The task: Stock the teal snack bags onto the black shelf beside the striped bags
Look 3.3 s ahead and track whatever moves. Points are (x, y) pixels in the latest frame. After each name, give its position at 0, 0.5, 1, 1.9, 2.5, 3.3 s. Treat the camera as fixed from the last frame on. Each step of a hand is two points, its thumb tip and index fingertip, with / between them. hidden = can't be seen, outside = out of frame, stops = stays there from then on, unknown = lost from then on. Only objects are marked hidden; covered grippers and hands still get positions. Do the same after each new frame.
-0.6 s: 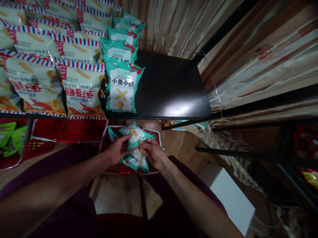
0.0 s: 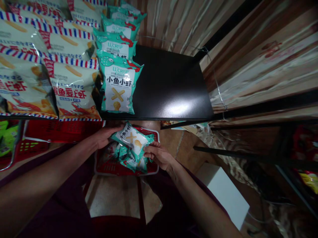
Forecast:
teal snack bag: (133, 139) (133, 142) (134, 138) (126, 142) (128, 138) (126, 143)
left hand: (125, 128)/(125, 127) (126, 131)/(126, 131) (125, 128)/(123, 127) (117, 132)/(116, 131) (116, 127)/(115, 126) (122, 126)/(122, 127)
right hand: (142, 150)/(146, 149) (143, 151)/(147, 148) (143, 140)/(148, 142) (132, 157)/(129, 159) (133, 148)/(137, 151) (135, 158)/(141, 157)

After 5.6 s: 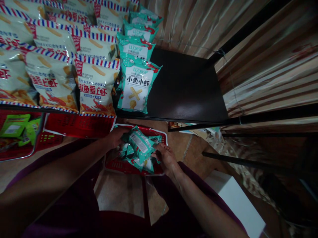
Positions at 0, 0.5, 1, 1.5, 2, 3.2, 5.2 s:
teal snack bag: (141, 143) (140, 144) (137, 144) (143, 143) (144, 149) (162, 155) (169, 36)
left hand: (131, 131)/(131, 130) (134, 132)/(135, 130) (136, 132)/(135, 134) (138, 128)/(137, 131) (140, 134)/(138, 134) unknown
right hand: (153, 146)/(159, 152) (153, 148)/(153, 134) (140, 148)/(139, 137) (138, 152)/(143, 137) (150, 147)/(148, 137) (168, 162)/(162, 144) (172, 38)/(178, 31)

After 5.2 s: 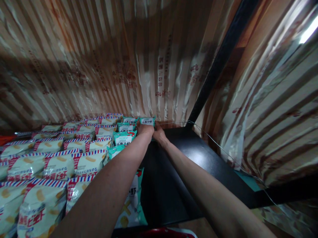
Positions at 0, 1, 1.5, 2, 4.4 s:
left hand: (150, 125)/(147, 124) (156, 124)/(155, 124) outside outside outside
right hand: (148, 128)/(151, 122) (151, 130)/(152, 126) (199, 234)/(192, 215) outside outside

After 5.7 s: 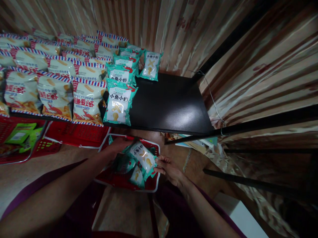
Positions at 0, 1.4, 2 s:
teal snack bag: (143, 157) (147, 163) (147, 166)
left hand: (135, 142)/(134, 146) (147, 159)/(144, 154) (145, 161)/(144, 162)
right hand: (155, 160)/(158, 163) (154, 148)/(156, 145) (155, 146)/(155, 149)

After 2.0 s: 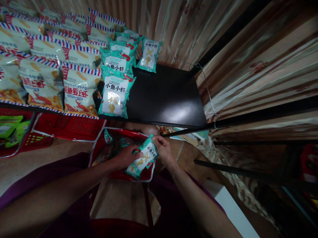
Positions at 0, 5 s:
teal snack bag: (144, 157) (135, 150)
right hand: (152, 138)/(152, 142) (144, 154)/(147, 157)

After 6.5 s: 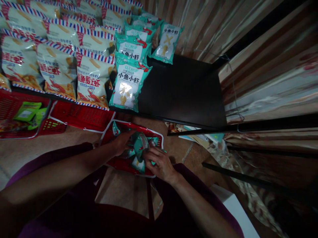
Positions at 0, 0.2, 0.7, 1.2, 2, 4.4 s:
teal snack bag: (140, 145) (140, 146) (140, 143) (143, 141) (147, 153) (150, 152)
left hand: (137, 130)/(138, 134) (140, 131)/(140, 134) (137, 130)/(141, 130) (145, 135)/(145, 133) (150, 152)/(148, 143) (144, 141)/(144, 136)
right hand: (146, 158)/(143, 160) (141, 163)/(138, 164) (153, 144)/(153, 143) (151, 145)/(152, 143) (159, 138)/(157, 141) (152, 161)/(149, 151)

